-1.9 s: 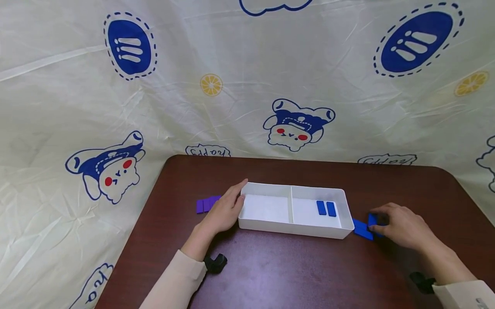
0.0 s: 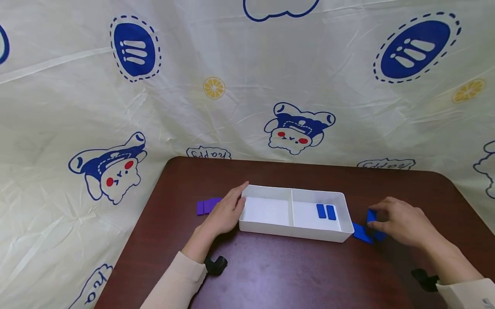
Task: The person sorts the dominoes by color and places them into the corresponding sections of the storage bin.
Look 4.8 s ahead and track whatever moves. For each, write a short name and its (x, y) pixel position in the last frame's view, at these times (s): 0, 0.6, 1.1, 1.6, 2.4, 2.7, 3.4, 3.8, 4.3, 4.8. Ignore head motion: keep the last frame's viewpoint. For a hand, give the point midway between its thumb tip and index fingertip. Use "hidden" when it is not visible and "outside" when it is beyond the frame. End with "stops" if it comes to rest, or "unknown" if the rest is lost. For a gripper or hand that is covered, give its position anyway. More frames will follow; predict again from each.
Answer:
blue domino: (371, 216) (368, 211) (363, 205) (356, 202) (344, 200) (339, 199) (328, 198) (322, 198) (319, 199) (315, 203)
right hand: (376, 216) (371, 210) (365, 204) (360, 202) (348, 201) (344, 201) (332, 199) (328, 199) (324, 201) (321, 205)

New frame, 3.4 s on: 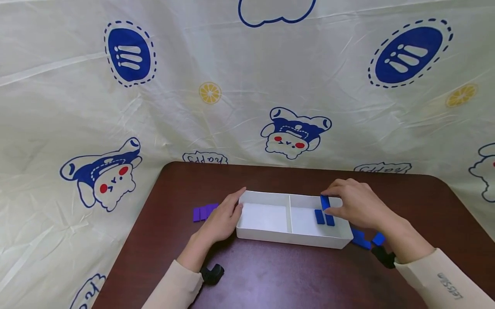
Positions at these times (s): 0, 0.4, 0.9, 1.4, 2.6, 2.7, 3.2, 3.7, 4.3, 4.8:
blue domino: (325, 203) (320, 203) (316, 204) (312, 208) (310, 213) stops
right hand: (330, 204) (325, 204) (322, 206) (318, 210) (316, 213) (317, 214) stops

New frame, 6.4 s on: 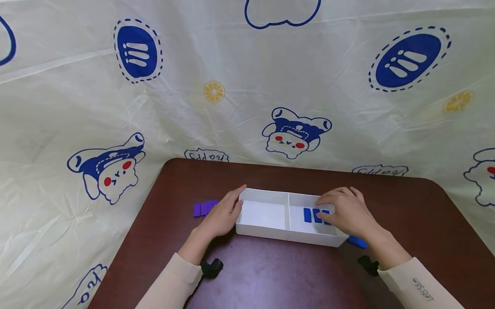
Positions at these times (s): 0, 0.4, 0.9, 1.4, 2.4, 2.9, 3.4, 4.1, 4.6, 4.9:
blue domino: (376, 237) (376, 237) (376, 237) (376, 237) (373, 237) (373, 236) (374, 237) (376, 234) (375, 230) (373, 227)
right hand: (324, 210) (341, 198) (358, 210) (372, 221) (379, 236) (379, 237) (379, 236) (382, 234) (381, 229) (379, 226)

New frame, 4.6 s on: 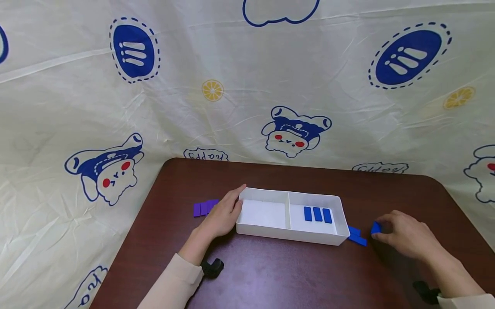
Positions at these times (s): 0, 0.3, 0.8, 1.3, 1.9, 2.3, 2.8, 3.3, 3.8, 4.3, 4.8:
blue domino: (376, 228) (374, 225) (369, 217) (362, 213) (353, 208) (346, 207) (340, 204) (330, 204) (323, 203) (317, 203) (312, 203)
right hand: (381, 227) (379, 224) (373, 217) (366, 213) (357, 209) (350, 207) (344, 206) (335, 205) (328, 205) (322, 205) (318, 205)

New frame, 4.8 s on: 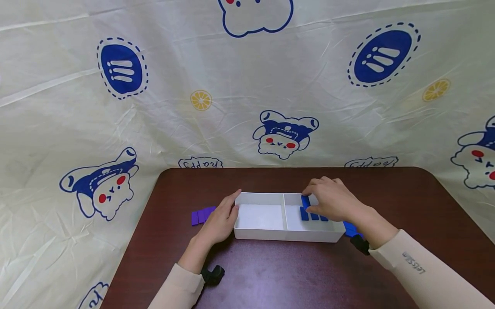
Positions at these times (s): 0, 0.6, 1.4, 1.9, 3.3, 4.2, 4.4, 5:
blue domino: (306, 202) (299, 203) (294, 209) (293, 210) stops
right hand: (312, 203) (305, 204) (300, 209) stops

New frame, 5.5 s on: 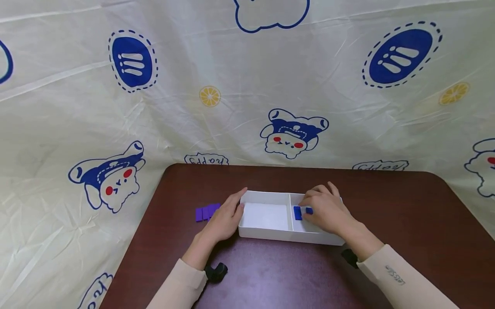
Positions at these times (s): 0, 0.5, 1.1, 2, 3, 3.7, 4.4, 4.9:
right hand: (309, 210) (319, 203) (338, 198) (356, 206) (359, 223) (359, 226) (364, 223) (364, 224)

